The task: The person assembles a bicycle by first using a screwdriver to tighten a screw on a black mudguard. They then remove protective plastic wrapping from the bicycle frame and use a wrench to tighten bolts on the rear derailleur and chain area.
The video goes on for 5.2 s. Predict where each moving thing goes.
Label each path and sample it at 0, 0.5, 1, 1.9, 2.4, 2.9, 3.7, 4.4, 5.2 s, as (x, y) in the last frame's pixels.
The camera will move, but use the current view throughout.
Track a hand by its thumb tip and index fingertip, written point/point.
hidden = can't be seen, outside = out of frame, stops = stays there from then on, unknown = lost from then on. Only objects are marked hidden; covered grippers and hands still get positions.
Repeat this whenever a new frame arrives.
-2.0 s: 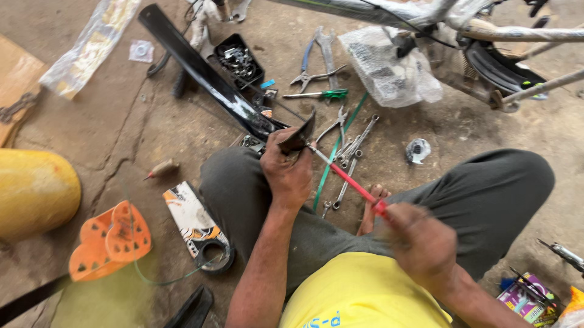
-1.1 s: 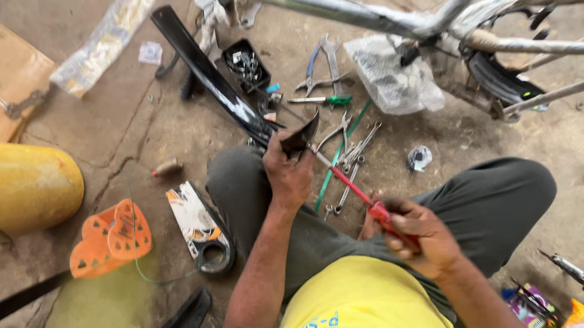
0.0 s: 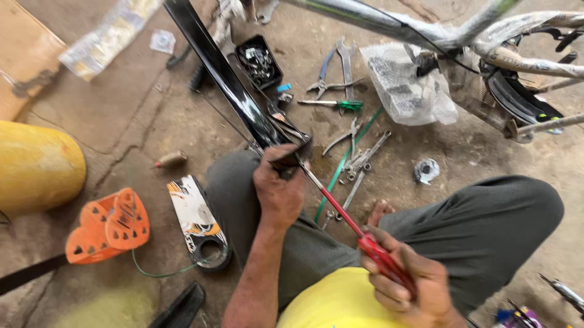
red-handled screwdriver: (352, 225) (346, 223) (340, 213) (343, 224) (344, 216) (351, 216) (339, 231) (339, 211) (338, 209)
glossy black mudguard: (235, 91) (227, 92) (217, 92) (214, 92) (209, 98) (204, 97) (215, 97) (201, 99) (215, 98)
left hand: (303, 163)/(294, 154) (302, 158)/(291, 152) (296, 156)/(284, 148) (296, 154)/(284, 146) (296, 157)/(285, 146) (292, 154)/(282, 144) (291, 157)/(277, 146) (286, 160)/(273, 153) (284, 153)/(269, 141)
right hand: (396, 253)/(373, 224) (381, 261)/(363, 231) (356, 261)/(360, 226) (382, 261)/(364, 232) (367, 262)/(375, 224) (376, 246)/(385, 221) (379, 257)/(351, 235) (373, 257)/(365, 225) (363, 247)/(353, 208)

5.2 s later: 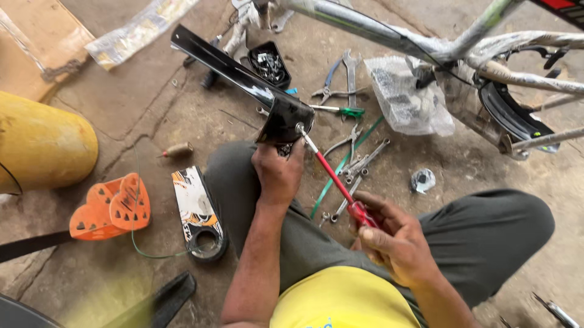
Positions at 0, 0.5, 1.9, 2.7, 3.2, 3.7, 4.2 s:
red-handled screwdriver: (345, 192) (351, 204) (353, 197) (364, 146) (370, 121) stops
glossy black mudguard: (246, 82) (242, 87) (248, 84) (377, 178) (522, 256) outside outside
left hand: (301, 139)/(289, 126) (302, 139)/(280, 126) (305, 138)/(298, 122) (487, 221)/(483, 197) (505, 136)/(514, 121) (577, 132)/(583, 123) (546, 168)/(551, 160)
right hand: (366, 232)/(359, 198) (364, 246)/(372, 211) (366, 228)/(367, 205) (440, 181)/(432, 156) (514, 224)/(544, 219) outside outside

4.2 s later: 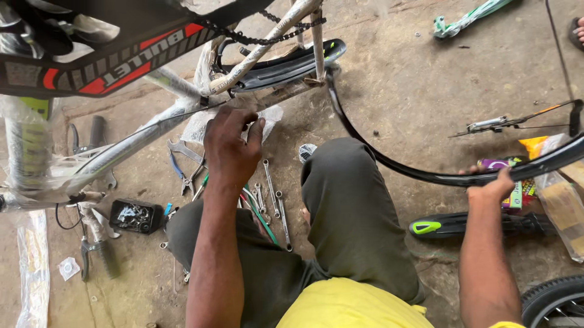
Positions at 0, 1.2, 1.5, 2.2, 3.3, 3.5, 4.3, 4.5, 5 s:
glossy black mudguard: (456, 179) (468, 200) stops
small steel wrench: hidden hidden (257, 206) hidden (293, 108) (305, 118) hidden hidden hidden
narrow cardboard wrapping strip: hidden hidden hidden hidden (259, 89) (259, 89) (287, 107) (367, 199) (313, 162)
left hand: (262, 121)/(255, 116) (248, 162)/(251, 152) (238, 159)/(232, 151) (253, 106)/(251, 96) (236, 114)/(233, 105) (251, 108)/(244, 96) (285, 138)/(274, 146) (337, 206)/(333, 203) (242, 80)/(233, 88)
right hand: (513, 163)/(492, 159) (244, 198)/(241, 188) (266, 200)/(258, 194) (265, 157)/(269, 152) (295, 60)/(296, 65) (295, 73)/(304, 77) (289, 80)/(311, 84) (285, 72)/(307, 73) (271, 69)/(290, 87)

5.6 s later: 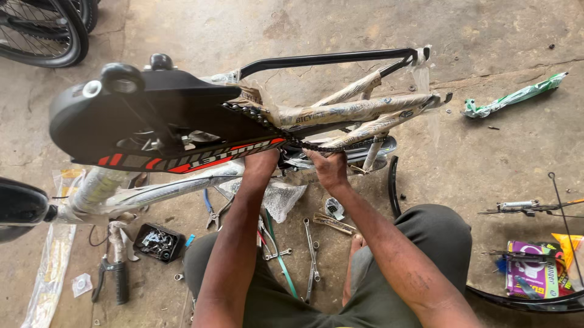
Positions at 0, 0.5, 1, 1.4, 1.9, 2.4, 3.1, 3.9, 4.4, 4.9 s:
torn brown cardboard piece: (250, 96) (250, 96) (259, 104) (255, 113) (311, 264) (287, 210) stops
crumpled strip of clear tape: hidden hidden hidden hidden hidden hidden (261, 94) (280, 131) (284, 115) (284, 115)
left hand: (275, 142)/(275, 139) (271, 144)/(272, 144) (282, 148)/(277, 141) (284, 155)/(284, 146) (290, 159)/(290, 155) (293, 157)/(292, 152) (288, 150)/(286, 140) (295, 160)/(290, 150) (292, 151)/(282, 138) (295, 147)/(288, 140)
right hand: (306, 150)/(319, 169) (307, 155)/(319, 174) (249, 110)/(247, 92) (261, 111)/(263, 113) (337, 266)/(331, 258) (254, 120)/(267, 112) (268, 92)/(284, 107) (298, 176)/(312, 176) (407, 201)/(409, 193) (251, 100)/(226, 103)

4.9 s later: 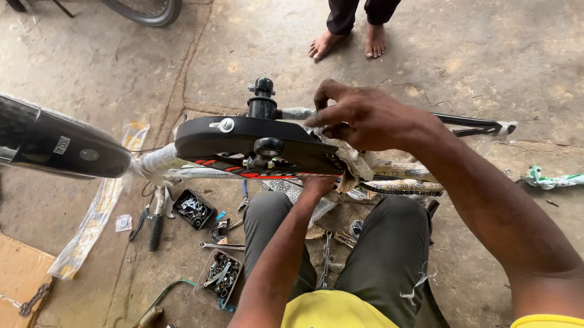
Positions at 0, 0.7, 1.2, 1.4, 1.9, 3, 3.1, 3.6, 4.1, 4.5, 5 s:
small steel wrench: hidden hidden hidden hidden hidden hidden (303, 197) (316, 196) (330, 194) (344, 195) (362, 195)
clear plastic wrap piece: (306, 117) (312, 129) (448, 104) (456, 107) hidden hidden hidden hidden hidden hidden hidden
crumpled strip of clear tape: (354, 161) (354, 161) (354, 161) (345, 164) (388, 119) (324, 256) stops
printed cardboard wrapping sleeve: (392, 170) (392, 170) (392, 170) (392, 170) (392, 170) (354, 166) (362, 173) (384, 238) (373, 251) stops
left hand: (339, 168)/(336, 158) (338, 174)/(335, 159) (337, 169)/(328, 150) (336, 168)/(329, 152) (337, 169)/(333, 158) (297, 193)/(298, 189) (305, 195)/(305, 189) (328, 195)/(324, 184) (339, 190)/(339, 185) (363, 199)/(363, 189) (377, 190)/(374, 186)
right hand: (327, 136)/(303, 132) (329, 116)/(327, 113) (375, 135)/(377, 136) (326, 147)/(331, 157) (433, 149)/(414, 160) (349, 168)/(351, 169) (346, 167)/(349, 169) (348, 249)/(349, 244) (379, 221)/(405, 208) (369, 150)/(373, 137) (397, 174)/(409, 151)

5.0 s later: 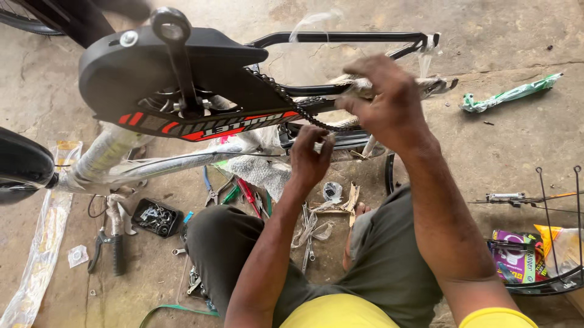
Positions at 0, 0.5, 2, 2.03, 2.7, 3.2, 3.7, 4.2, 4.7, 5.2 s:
small steel wrench: (319, 146) hidden (297, 184) (297, 179) (327, 218) (354, 254) (316, 207) (284, 168) (257, 136) hidden
left hand: (331, 137)/(327, 134) (342, 148)/(339, 143) (279, 142)/(270, 134) (280, 140)/(269, 133) (269, 135)/(275, 144) (335, 249)/(339, 243) (95, 208)/(84, 202) (264, 187)/(257, 168) (266, 151)/(261, 141) (261, 146)/(259, 138)
right hand: (338, 101)/(341, 74) (351, 90)/(345, 92) (294, 185)/(289, 182) (294, 179)/(289, 175) (292, 129)/(289, 123) (305, 114)/(306, 117) (282, 117)/(286, 111) (255, 103)/(256, 93) (252, 83)/(255, 75) (264, 100)/(268, 96)

